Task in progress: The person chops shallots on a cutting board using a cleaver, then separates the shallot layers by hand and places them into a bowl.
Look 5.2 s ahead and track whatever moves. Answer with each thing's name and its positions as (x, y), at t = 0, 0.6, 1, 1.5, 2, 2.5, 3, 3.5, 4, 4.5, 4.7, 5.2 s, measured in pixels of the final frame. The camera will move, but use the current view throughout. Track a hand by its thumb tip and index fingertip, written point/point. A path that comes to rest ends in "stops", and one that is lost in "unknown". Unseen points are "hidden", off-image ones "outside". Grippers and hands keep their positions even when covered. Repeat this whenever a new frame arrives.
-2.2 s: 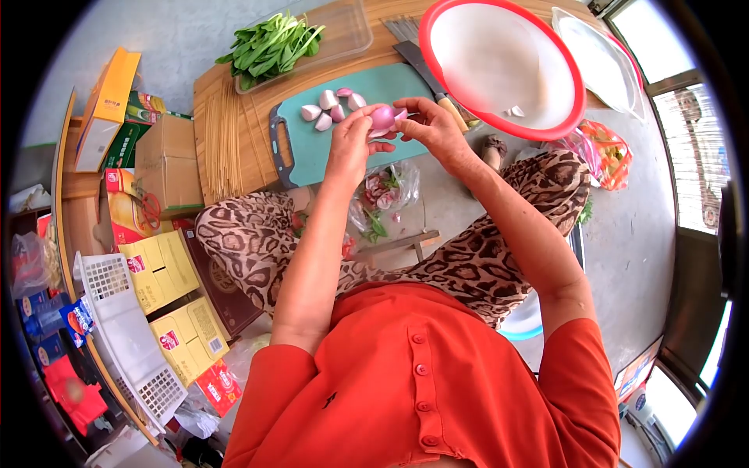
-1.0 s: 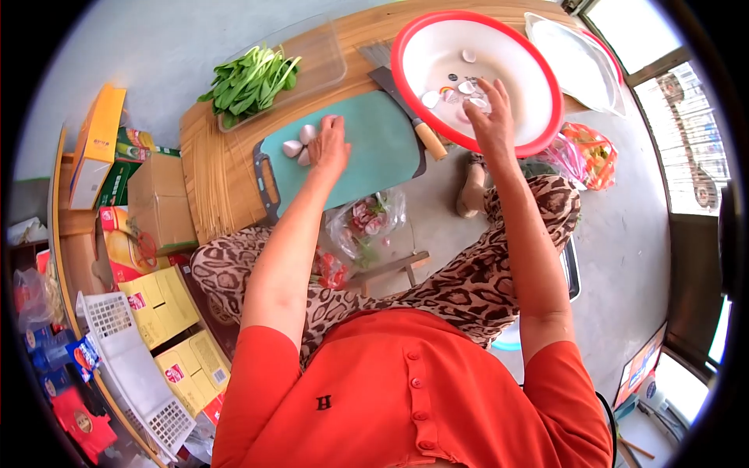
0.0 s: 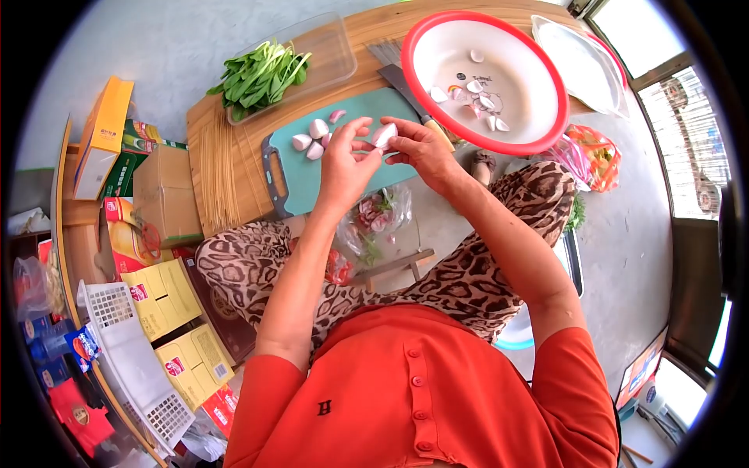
peeled shallot piece: (384, 136) (382, 139) (382, 141) (379, 148) (383, 151) (388, 156) (378, 152) (375, 155) (377, 156) (396, 118) (457, 86) hidden
peeled shallot wedge: (337, 116) (337, 116) (337, 116) (337, 116) (337, 116) (337, 116) (337, 116) (337, 116) (337, 116) (337, 116) (337, 116) (362, 115)
left hand: (379, 152)/(370, 121) (369, 153)/(368, 135) (373, 155)/(369, 135) (374, 163)/(371, 134) (379, 168)/(383, 135) (376, 168)/(390, 137) (361, 161)/(371, 141) (383, 164)/(377, 148) (383, 165)/(383, 156) (374, 118)/(380, 117) (449, 70)/(453, 74) (342, 118)/(343, 107)
right hand: (392, 136)/(382, 120) (396, 139)/(382, 129) (395, 140)/(382, 130) (390, 145)/(373, 141) (392, 159)/(374, 144) (399, 156)/(381, 152) (399, 154)/(377, 146) (396, 149)/(379, 143) (396, 153)/(376, 144) (420, 131)/(398, 117) (483, 91)/(482, 81) (434, 120)/(424, 111)

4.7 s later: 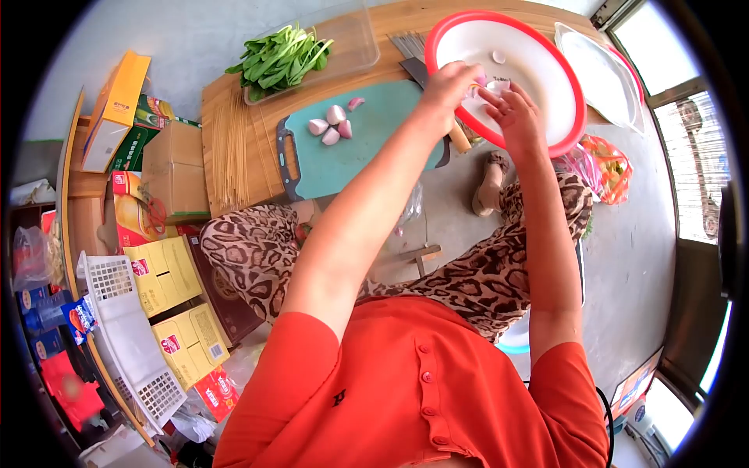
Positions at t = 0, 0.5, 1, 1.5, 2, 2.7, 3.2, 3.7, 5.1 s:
peeled shallot wedge: (355, 103) (380, 105) (405, 108) (405, 122) (407, 125) (411, 132) (408, 134) (400, 128) (407, 131)
left hand: (475, 67)/(477, 71) (361, 106)/(363, 95) (399, 104)/(401, 96) (400, 122)/(397, 110) (406, 127)/(399, 114) (412, 131)/(406, 117) (409, 133)/(407, 120) (384, 122)/(391, 115) (410, 134)/(404, 124)
right hand: (506, 91)/(505, 81) (456, 115)/(446, 105) (432, 121)/(425, 110) (413, 130)/(406, 117) (407, 134)/(407, 120) (410, 147)/(410, 127) (407, 148)/(408, 129) (417, 131)/(413, 117) (407, 136)/(410, 129)

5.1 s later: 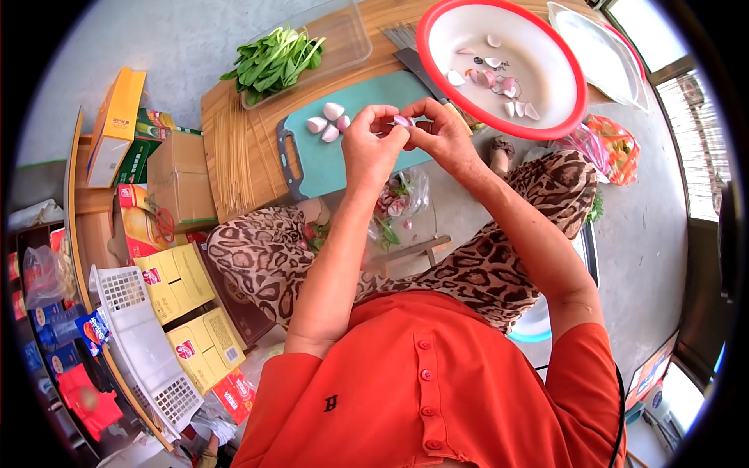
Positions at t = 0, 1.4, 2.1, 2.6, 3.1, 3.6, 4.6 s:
peeled shallot piece: (332, 111) (332, 111) (332, 111) (332, 111) (360, 103) (394, 94) (401, 118)
left hand: (404, 124)/(398, 115) (379, 116)/(389, 118) (390, 103)/(392, 98) (376, 91)/(364, 73) (340, 110)/(332, 96) (396, 97)/(392, 84) (397, 127)/(404, 98)
right hand: (400, 126)/(404, 119) (398, 139)/(389, 119) (424, 106)/(411, 93) (484, 77)/(485, 59) (438, 102)/(431, 84) (414, 99)/(404, 101) (411, 110)/(404, 114)

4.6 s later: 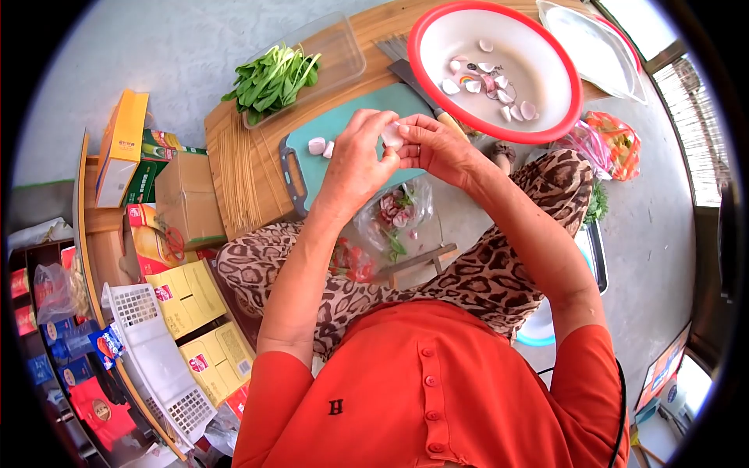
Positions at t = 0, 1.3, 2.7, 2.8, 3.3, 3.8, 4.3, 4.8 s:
peeled shallot piece: (392, 135) (381, 147) (386, 157) (385, 155) (380, 164) (384, 164) (385, 163) (436, 91)
left hand: (389, 143)/(395, 114) (371, 143)/(374, 135) (377, 155)/(383, 148) (373, 154)/(383, 147) (371, 151)/(382, 150) (378, 158)/(386, 152) (374, 161)/(387, 150) (414, 82)/(430, 75)
right hand: (403, 125)/(397, 130) (391, 164)/(378, 136) (395, 171)/(381, 147) (394, 170)/(383, 145) (393, 172)/(382, 148) (397, 175)/(383, 152) (398, 174)/(386, 151) (465, 82)/(465, 64)

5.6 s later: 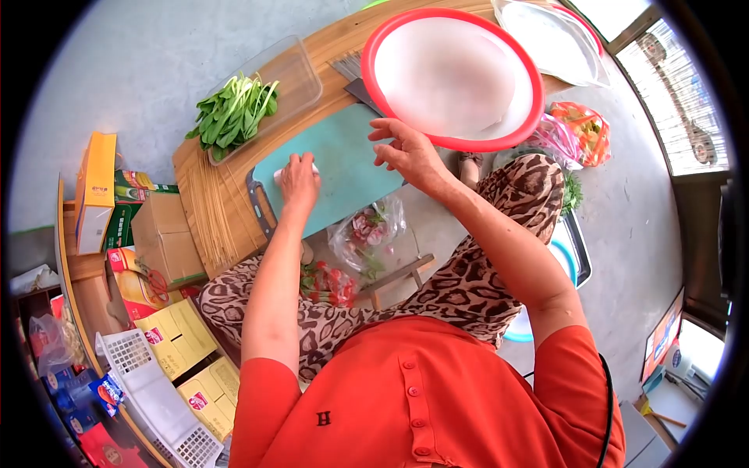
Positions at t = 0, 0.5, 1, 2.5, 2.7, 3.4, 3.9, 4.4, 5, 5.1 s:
peeled shallot piece: (329, 157) (351, 143) (349, 152) (343, 168) (349, 172) (355, 176) (351, 177) (352, 179) (356, 184) (356, 185)
left hand: (311, 173)/(311, 159) (352, 156)/(341, 142) (353, 167)/(339, 146) (338, 180)/(337, 152) (353, 182)/(349, 153) (352, 187)/(357, 156) (353, 188)/(349, 163) (353, 188)/(349, 167) (357, 194)/(356, 175) (357, 196)/(355, 174)
right hand: (380, 148)/(375, 125) (365, 147)/(355, 146) (364, 152)/(356, 145) (367, 152)/(359, 156) (359, 166)/(358, 166) (361, 174)/(361, 166) (363, 169)/(354, 175) (366, 179)/(353, 187) stops

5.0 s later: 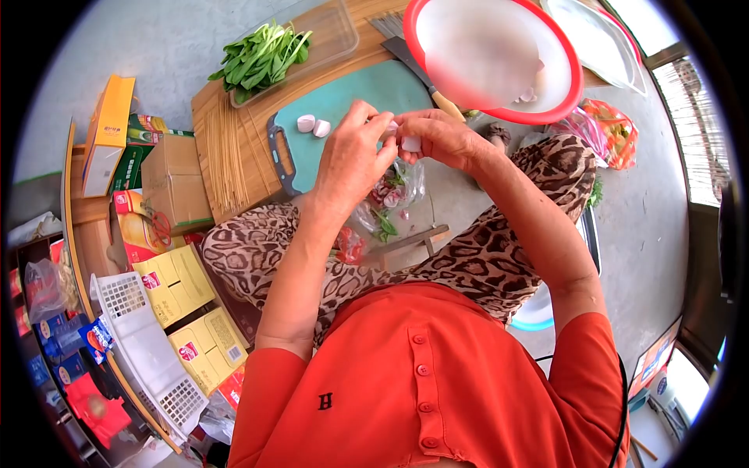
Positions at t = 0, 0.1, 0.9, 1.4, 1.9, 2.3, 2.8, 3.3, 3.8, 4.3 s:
peeled shallot piece: (391, 128) (391, 129) (389, 131) (388, 133) (386, 132) (383, 133) (389, 133) (388, 138) (418, 61) hidden
left hand: (390, 139)/(392, 119) (389, 142)/(391, 118) (390, 143)/(390, 118) (390, 144)/(387, 120) (385, 145)/(387, 113) (386, 145)/(383, 118) (387, 149)/(383, 125) (389, 146)/(387, 128) (414, 65)/(418, 55) (320, 125)/(320, 118)
right hand: (399, 127)/(389, 138) (398, 131)/(387, 139) (394, 133)/(382, 133) (396, 138)/(381, 136) (402, 124)/(386, 138) (393, 132)/(382, 138) (395, 141)/(391, 148) (401, 140)/(394, 148) (465, 61)/(439, 62) (461, 68)/(442, 66)

